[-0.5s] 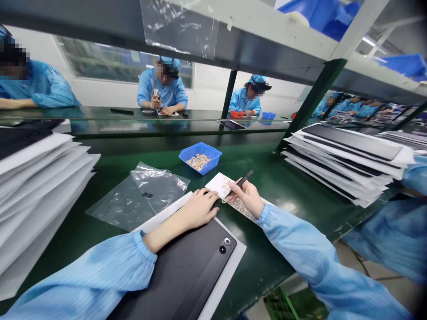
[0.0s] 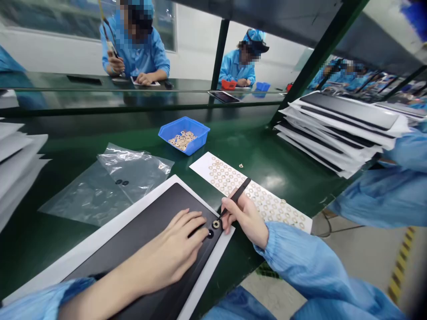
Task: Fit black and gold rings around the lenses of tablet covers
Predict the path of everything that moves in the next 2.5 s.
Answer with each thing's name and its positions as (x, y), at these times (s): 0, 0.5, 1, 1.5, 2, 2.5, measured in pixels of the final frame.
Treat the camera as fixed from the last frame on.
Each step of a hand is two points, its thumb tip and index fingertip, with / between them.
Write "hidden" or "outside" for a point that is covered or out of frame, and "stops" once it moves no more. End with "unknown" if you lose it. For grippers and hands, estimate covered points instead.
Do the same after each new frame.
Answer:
black tweezers: (236, 196) (234, 197) (236, 198) (239, 204) (250, 191) (184, 114)
clear plastic bag: (110, 187) (110, 187) (110, 187) (110, 187) (110, 187) (120, 186)
left hand: (195, 237)/(210, 232) (193, 241)/(214, 236) (193, 242)/(215, 234) (199, 238)/(217, 227) (201, 236)/(208, 223) (67, 194)/(63, 204)
right hand: (221, 198)/(226, 206) (221, 199)/(226, 205) (220, 203)/(226, 209) (225, 207)/(227, 212) (232, 192)/(234, 198) (184, 118)/(182, 119)

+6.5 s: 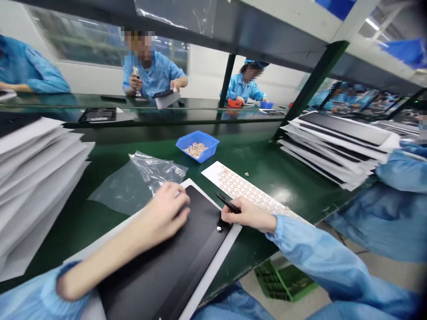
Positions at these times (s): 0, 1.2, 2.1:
black tweezers: (228, 204) (232, 207) (232, 213)
black tablet cover on foam sheet: (163, 262) (163, 262) (181, 231)
left hand: (184, 206)/(184, 205) (207, 232)/(216, 229) (177, 193)/(170, 189)
right hand: (222, 218)/(224, 222) (227, 222)/(230, 223) (230, 213)/(227, 214)

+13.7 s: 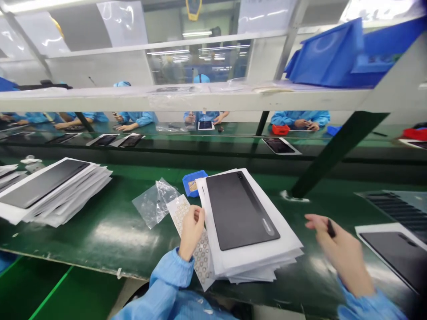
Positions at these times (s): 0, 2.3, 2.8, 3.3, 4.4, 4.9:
black tweezers: (330, 228) hidden (178, 210) (183, 206) (159, 201) (160, 206)
white sheet of gold rings: (195, 244) (195, 244) (195, 244) (184, 222) (177, 218) (177, 218)
left hand: (203, 209)/(202, 214) (116, 232)/(128, 232) (130, 255)/(148, 239) (155, 201)/(162, 192) unknown

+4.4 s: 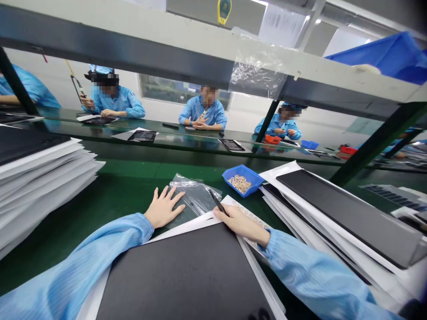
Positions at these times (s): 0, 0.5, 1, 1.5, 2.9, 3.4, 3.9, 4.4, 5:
black tweezers: (218, 204) (229, 210) (236, 221) (212, 208) (251, 199) (250, 198) (260, 196) (329, 285) (302, 280)
small gold ring: hidden hidden hidden hidden hidden hidden hidden (293, 303) (271, 300)
right hand: (217, 211)/(218, 220) (230, 224)/(230, 227) (233, 228)/(232, 235) (210, 213)/(206, 213) (239, 198)/(241, 203) (238, 199)/(241, 203) (248, 193)/(250, 201) (315, 276)/(307, 288) (287, 266)/(285, 284)

